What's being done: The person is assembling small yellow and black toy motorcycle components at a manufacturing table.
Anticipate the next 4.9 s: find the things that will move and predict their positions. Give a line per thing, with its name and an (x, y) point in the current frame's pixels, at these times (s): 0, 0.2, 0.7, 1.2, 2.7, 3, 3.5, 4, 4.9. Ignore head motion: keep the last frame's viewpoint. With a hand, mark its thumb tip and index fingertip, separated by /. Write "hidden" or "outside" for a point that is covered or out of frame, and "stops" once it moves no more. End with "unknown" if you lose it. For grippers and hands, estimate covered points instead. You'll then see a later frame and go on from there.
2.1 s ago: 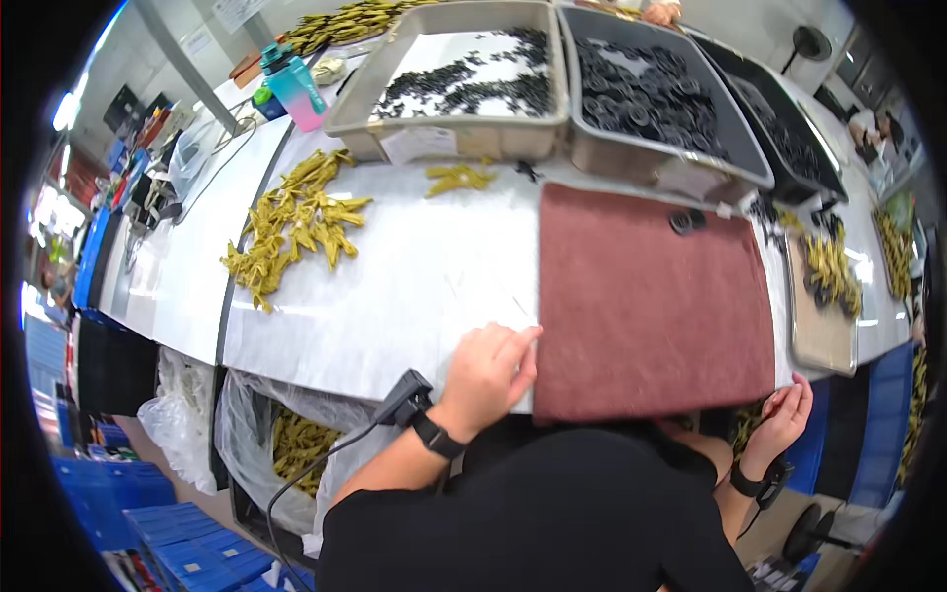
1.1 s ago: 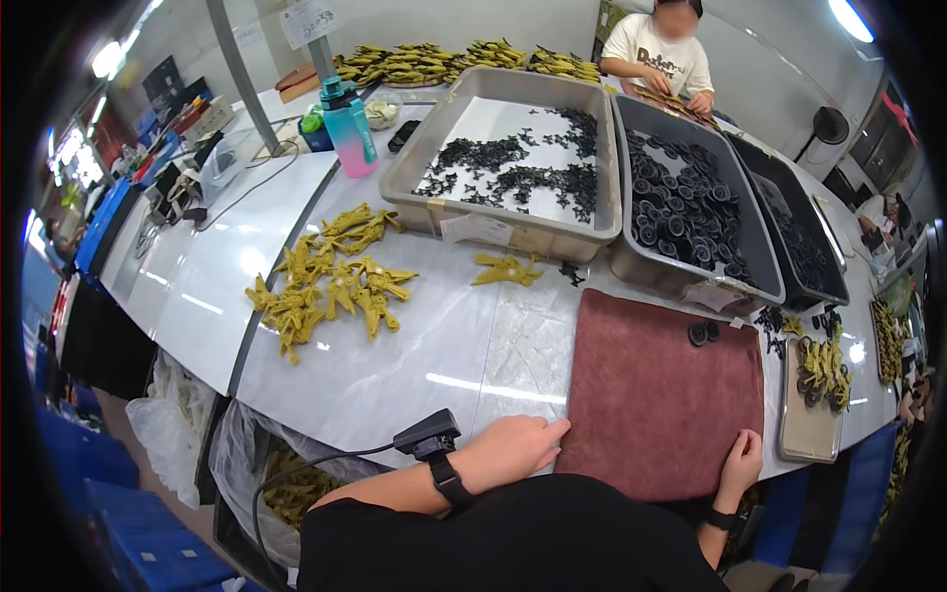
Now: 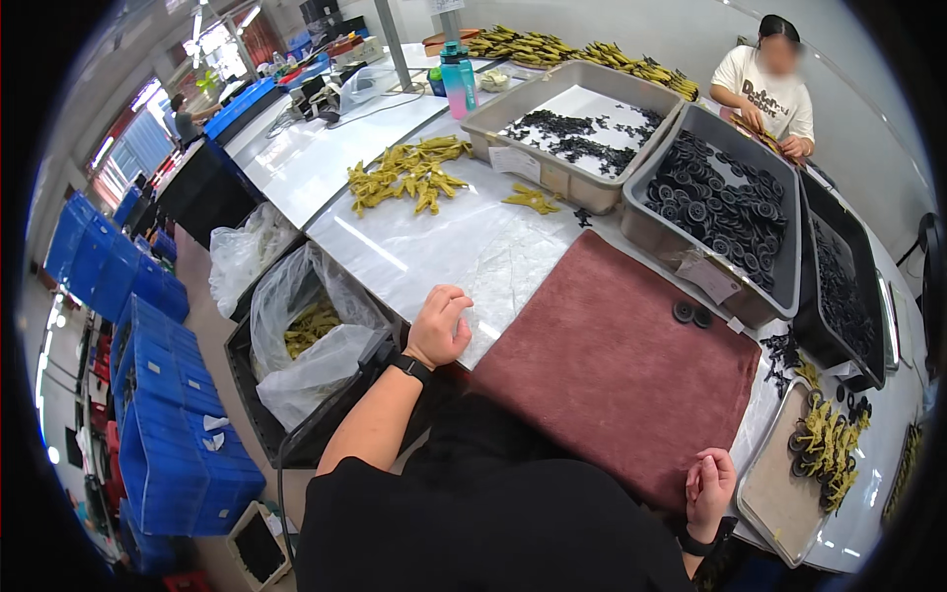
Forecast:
left hand: (461, 322)/(468, 304) (457, 318)/(463, 305) (480, 331)/(487, 315) (473, 269)/(486, 246) (541, 306)/(579, 273) (517, 411)/(565, 368) (527, 378)/(552, 362) (518, 274)/(529, 247) (465, 159)/(465, 154)
right hand: (708, 457)/(700, 456) (717, 458)/(709, 457) (762, 475)/(761, 459) (760, 485)/(760, 467) (717, 460)/(716, 453) (656, 452)/(687, 434) (744, 458)/(756, 450) (745, 425)/(754, 408) (709, 391)/(708, 383)

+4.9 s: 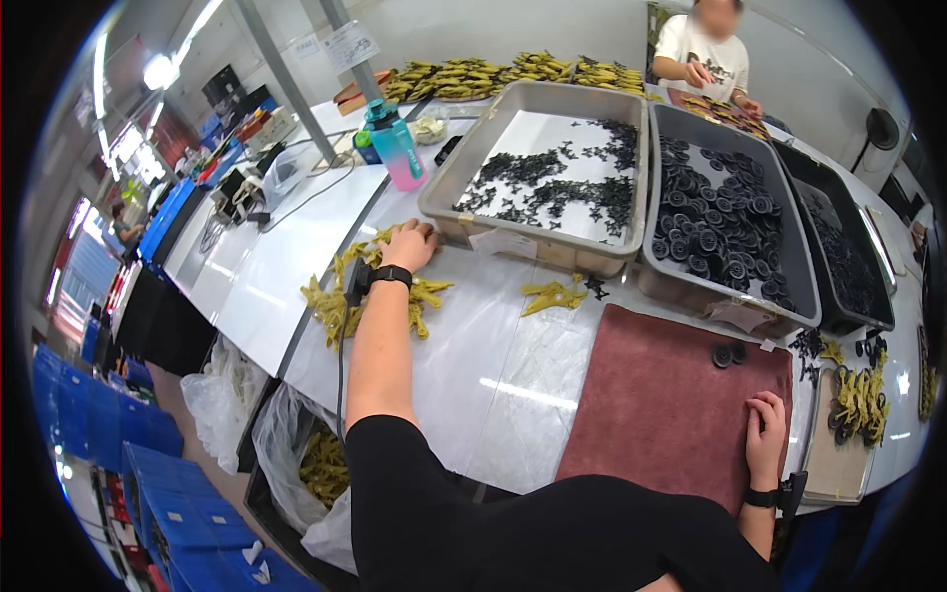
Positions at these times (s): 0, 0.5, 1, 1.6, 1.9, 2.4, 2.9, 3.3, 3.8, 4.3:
yellow toy motorcycle frame: hidden hidden hidden hidden hidden hidden (429, 298) (586, 370) (629, 413) (631, 420)
left hand: (432, 238)/(428, 230) (374, 274)/(361, 258) (370, 292)/(354, 280) (547, 340)/(549, 305) (495, 323)/(499, 288) (439, 308)/(421, 261) (442, 325)/(419, 277) (570, 361)/(591, 341) (609, 420)/(622, 378) (642, 440)/(638, 389)
right hand: (756, 411)/(754, 404) (753, 413)/(751, 405) (753, 413)/(752, 403) (796, 489)/(773, 480) unknown

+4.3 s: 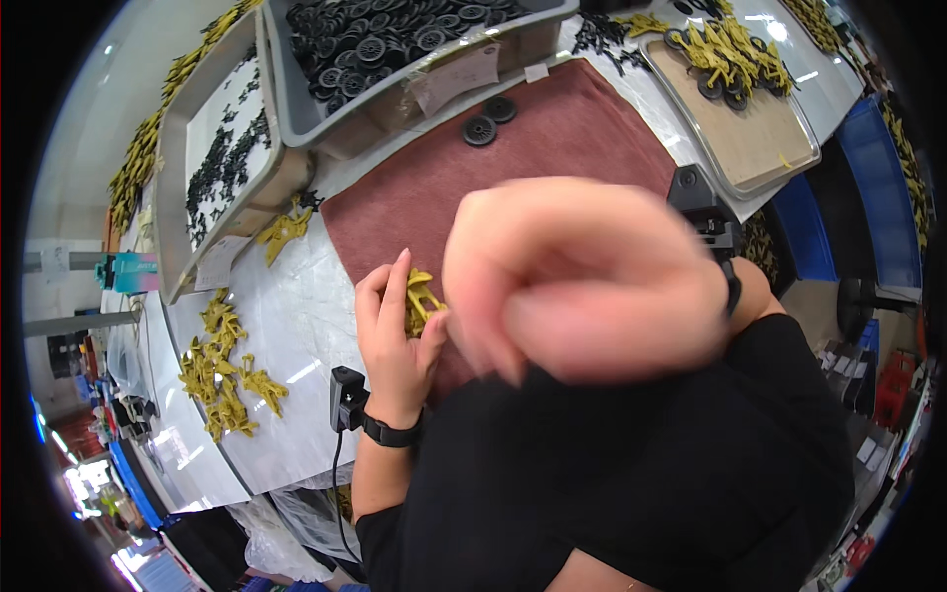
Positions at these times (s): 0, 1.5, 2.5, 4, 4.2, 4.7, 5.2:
black toy wheel: (478, 132) (468, 104) (439, 112) stops
yellow toy motorcycle frame: (420, 300) (434, 271) (410, 262) (389, 211) stops
yellow toy motorcycle frame: hidden hidden hidden (308, 323) (388, 304) (431, 330) (495, 151)
small bunch of yellow toy frames: hidden hidden hidden hidden (291, 331) (291, 331) (307, 310)
left hand: (451, 310)/(405, 259) (466, 290)/(441, 247) (444, 279)/(379, 241) (338, 345)/(286, 309) (429, 342)/(372, 275) (427, 363)/(392, 285) (341, 319)/(308, 292)
right hand: (514, 311)/(473, 351) (490, 104)/(476, 97) (409, 261)/(425, 285) (391, 271)/(396, 284) (404, 283)/(411, 311) (454, 323)/(459, 332) (527, 136)/(528, 150)

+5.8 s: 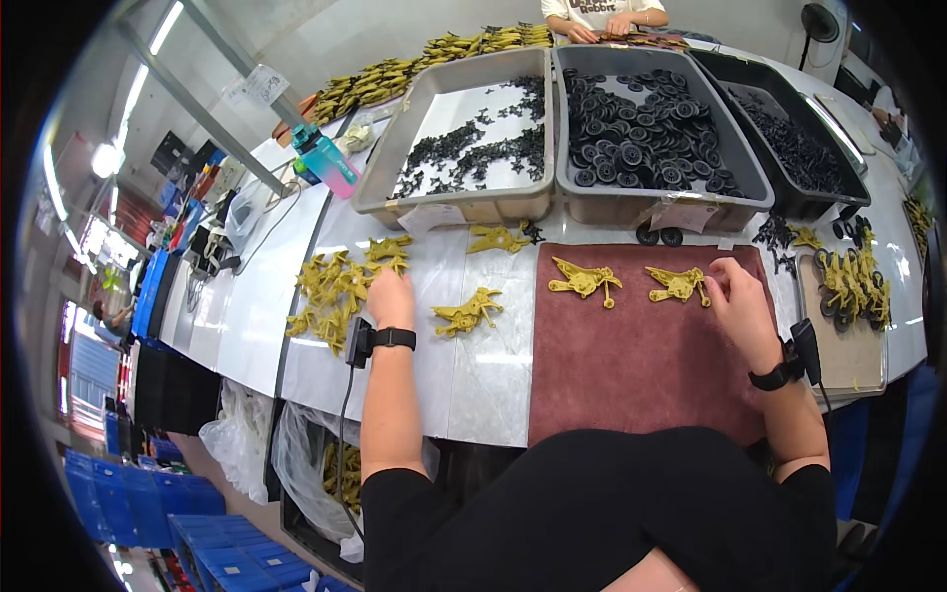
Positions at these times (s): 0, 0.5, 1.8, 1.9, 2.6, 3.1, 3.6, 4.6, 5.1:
yellow toy motorcycle frame: (391, 263) (506, 265) (747, 286) stops
left hand: (401, 275)/(391, 282) (515, 303)/(515, 298) (456, 326)/(446, 336) (455, 324)/(444, 336) (449, 317)/(442, 325) (452, 378)/(446, 383) (458, 381)/(452, 371) stops
right hand: (709, 282)/(715, 268) (592, 327)/(582, 310) (777, 287)/(778, 298) (780, 289)/(783, 295) (803, 335)/(807, 330) (769, 311)/(772, 287) (808, 236)/(802, 223) (818, 223)/(809, 217) (818, 230)/(808, 223)

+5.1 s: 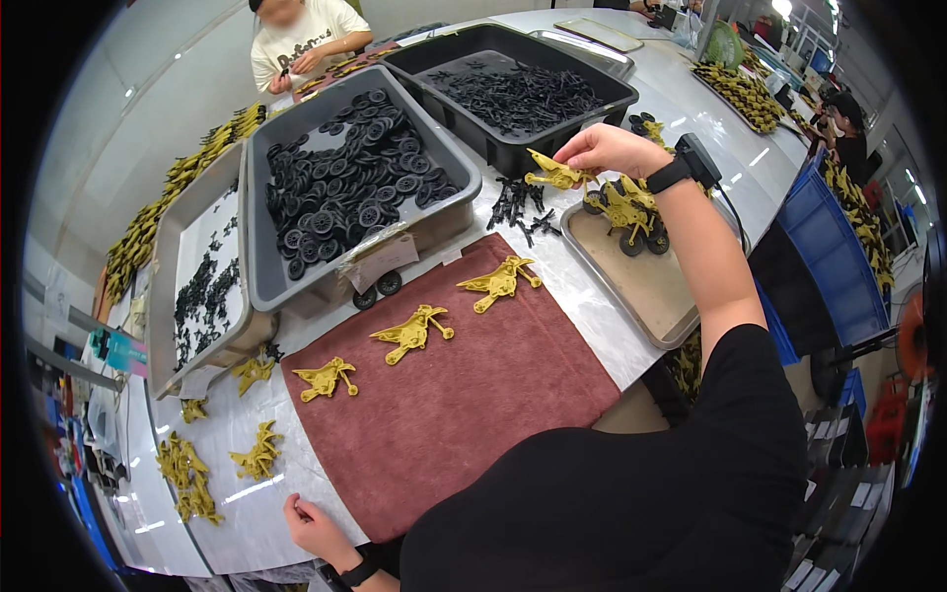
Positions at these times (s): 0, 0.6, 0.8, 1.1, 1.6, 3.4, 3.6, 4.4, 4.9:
yellow toy motorcycle frame: (558, 175) (543, 193) (540, 195) (538, 203) (533, 219) (658, 196) (602, 118) hidden hidden
left hand: (297, 504)/(294, 497) (295, 503)/(293, 496) (295, 503)/(292, 496) (294, 504)/(291, 497) (294, 503)/(291, 497) (294, 501)/(295, 498) (295, 502)/(296, 499) (312, 495)/(307, 488) (288, 457)/(249, 437)
right hand: (570, 167)/(557, 166) (559, 183)/(540, 180) (560, 186)/(539, 182) (559, 191)/(537, 185) (554, 206)/(530, 200) (669, 195)/(648, 212) (616, 117)/(596, 112) (625, 141)/(618, 139) (543, 349)/(524, 349)

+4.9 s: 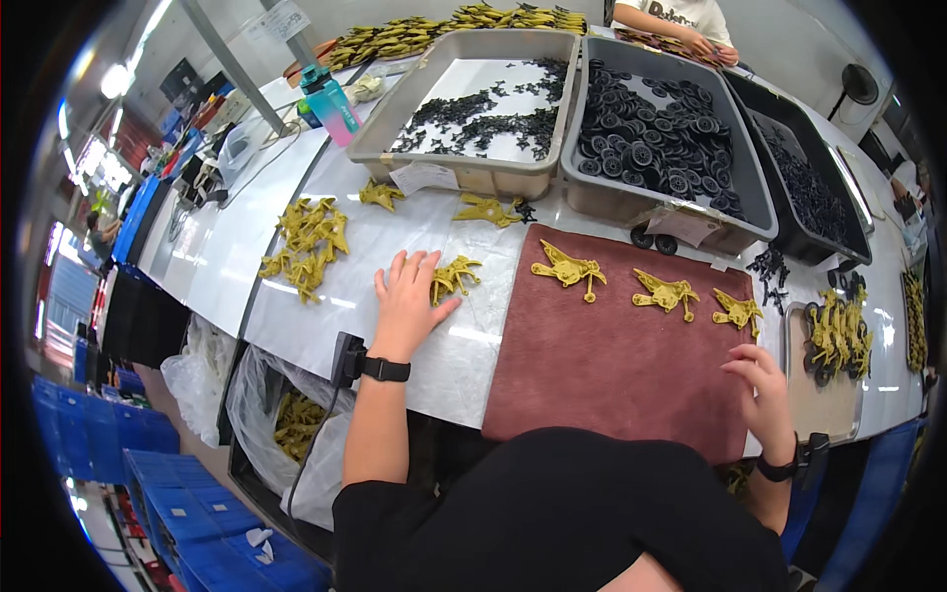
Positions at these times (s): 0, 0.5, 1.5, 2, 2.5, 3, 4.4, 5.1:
yellow toy motorcycle frame: hidden hidden (501, 282) (524, 321) (559, 311) (555, 323) (569, 330) (569, 330)
yellow toy motorcycle frame: hidden hidden hidden hidden hidden hidden (546, 327) (577, 375)
left hand: (450, 300)/(434, 256) (427, 274)/(395, 224) (493, 325)/(492, 319) (527, 352)/(524, 357) (440, 333)/(439, 344) (442, 340)/(429, 351) (553, 376)/(548, 326) (546, 414)/(541, 346)
right hand: (740, 381)/(732, 371) (688, 389)/(684, 370) (519, 350)/(517, 327) (542, 363)/(542, 354) (573, 343)/(570, 345) (582, 344)/(583, 357) (537, 383)/(547, 370) (593, 398)/(592, 408)

